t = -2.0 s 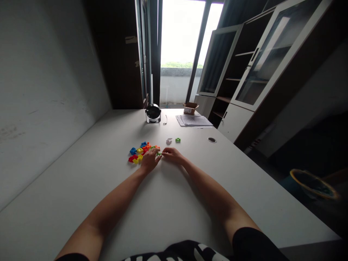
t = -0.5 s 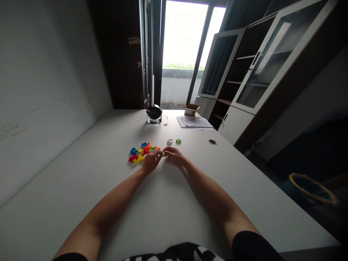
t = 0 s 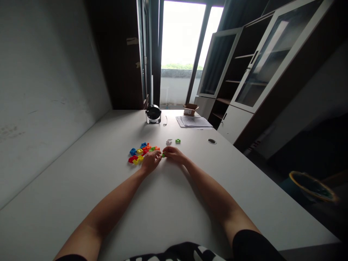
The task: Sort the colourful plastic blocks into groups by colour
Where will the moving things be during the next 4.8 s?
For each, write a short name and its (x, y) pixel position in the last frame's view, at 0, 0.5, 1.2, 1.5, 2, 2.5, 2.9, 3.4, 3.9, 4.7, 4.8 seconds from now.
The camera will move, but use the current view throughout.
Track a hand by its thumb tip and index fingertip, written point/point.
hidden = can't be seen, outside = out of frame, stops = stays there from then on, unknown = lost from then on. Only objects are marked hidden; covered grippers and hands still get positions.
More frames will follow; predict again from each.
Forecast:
green plastic block: (164, 154) (162, 154) (162, 153) (162, 154) (161, 153) (162, 153) (162, 154) (170, 147) (179, 145) stops
right hand: (165, 154)/(164, 152) (164, 153)/(163, 152) (165, 155)/(164, 152) (164, 155)/(164, 152) (164, 153)/(163, 153) (164, 154)/(163, 152) (164, 155)/(164, 152) (173, 147)/(173, 147) (183, 144)/(182, 142) (176, 148)/(178, 144) (176, 148)/(178, 144)

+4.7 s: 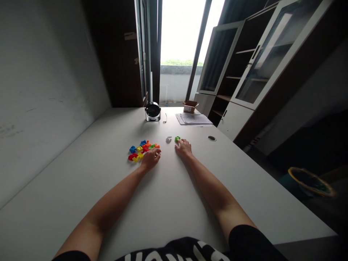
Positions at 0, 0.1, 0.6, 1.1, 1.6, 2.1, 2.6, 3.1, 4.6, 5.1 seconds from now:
yellow plastic block: (139, 149) (139, 149) (139, 149) (139, 149) (139, 149) (139, 149) (139, 149) (139, 149) hidden (158, 149)
left hand: (159, 154)/(161, 153) (159, 154)/(161, 153) (159, 154)/(161, 153) (160, 154)/(162, 153) (159, 155)/(161, 155) (154, 154)/(155, 148) (154, 154)/(156, 149) (155, 154)/(158, 151) (152, 151)/(154, 146) (157, 152)/(160, 145)
right hand: (176, 145)/(178, 141) (176, 145)/(178, 141) (174, 146)/(174, 142) (175, 146)/(175, 142) (176, 145)/(175, 142) (170, 148)/(168, 148) (160, 153)/(157, 144) (161, 152)/(160, 149) (162, 152)/(160, 149) (163, 149)/(163, 151)

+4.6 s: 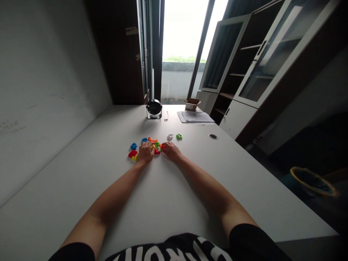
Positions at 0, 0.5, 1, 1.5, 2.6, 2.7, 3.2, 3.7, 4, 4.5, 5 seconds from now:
yellow plastic block: hidden (159, 147) (161, 148) (162, 148) (161, 147) (161, 147) (161, 147) (173, 136) (189, 139) stops
left hand: (153, 149)/(155, 144) (158, 150)/(160, 142) (161, 151)/(164, 145) (159, 148)/(161, 146) (160, 149)/(161, 145) (160, 149)/(160, 145) (161, 149)/(161, 146) (158, 150)/(160, 146) (158, 150)/(160, 147) stops
right hand: (163, 150)/(161, 146) (164, 146)/(164, 148) (161, 149)/(162, 150) (162, 150)/(163, 147) (163, 148)/(162, 146) (163, 148)/(162, 145) (163, 147)/(162, 147) (175, 138)/(176, 139) (191, 139)/(192, 139) (190, 140)/(190, 138) (187, 141)/(189, 137)

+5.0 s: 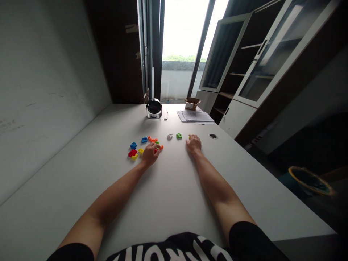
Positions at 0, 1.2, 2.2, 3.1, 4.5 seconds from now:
left hand: (159, 150)/(161, 149) (159, 152)/(161, 152) (150, 144)/(148, 144) (146, 143)/(145, 144) (150, 144)/(149, 142)
right hand: (187, 140)/(189, 136) (191, 139)/(190, 136) (191, 139)/(192, 137) (189, 137)/(186, 136) (174, 144)/(172, 144)

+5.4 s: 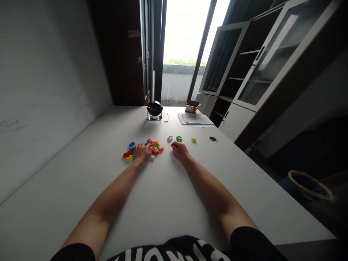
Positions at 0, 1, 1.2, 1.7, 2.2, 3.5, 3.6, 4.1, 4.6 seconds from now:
blue plastic block: (148, 144) (166, 147) (167, 147) (165, 152) (164, 153) (165, 151) (165, 152) (165, 152) (171, 148)
left hand: (153, 147)/(152, 147) (164, 156)/(167, 151) (164, 156)/(165, 154) (159, 151)/(159, 149) (162, 153)/(164, 152) (162, 153)/(164, 149) (163, 153)/(164, 150) (163, 153)/(165, 151) (160, 153)/(162, 151)
right hand: (174, 147)/(171, 147) (168, 147)/(168, 148) (169, 146)/(170, 146) (167, 151)/(168, 151) (166, 154)/(165, 154) (166, 154)/(166, 149) (167, 153)/(166, 150) (168, 152)/(167, 151) (171, 150)/(172, 148)

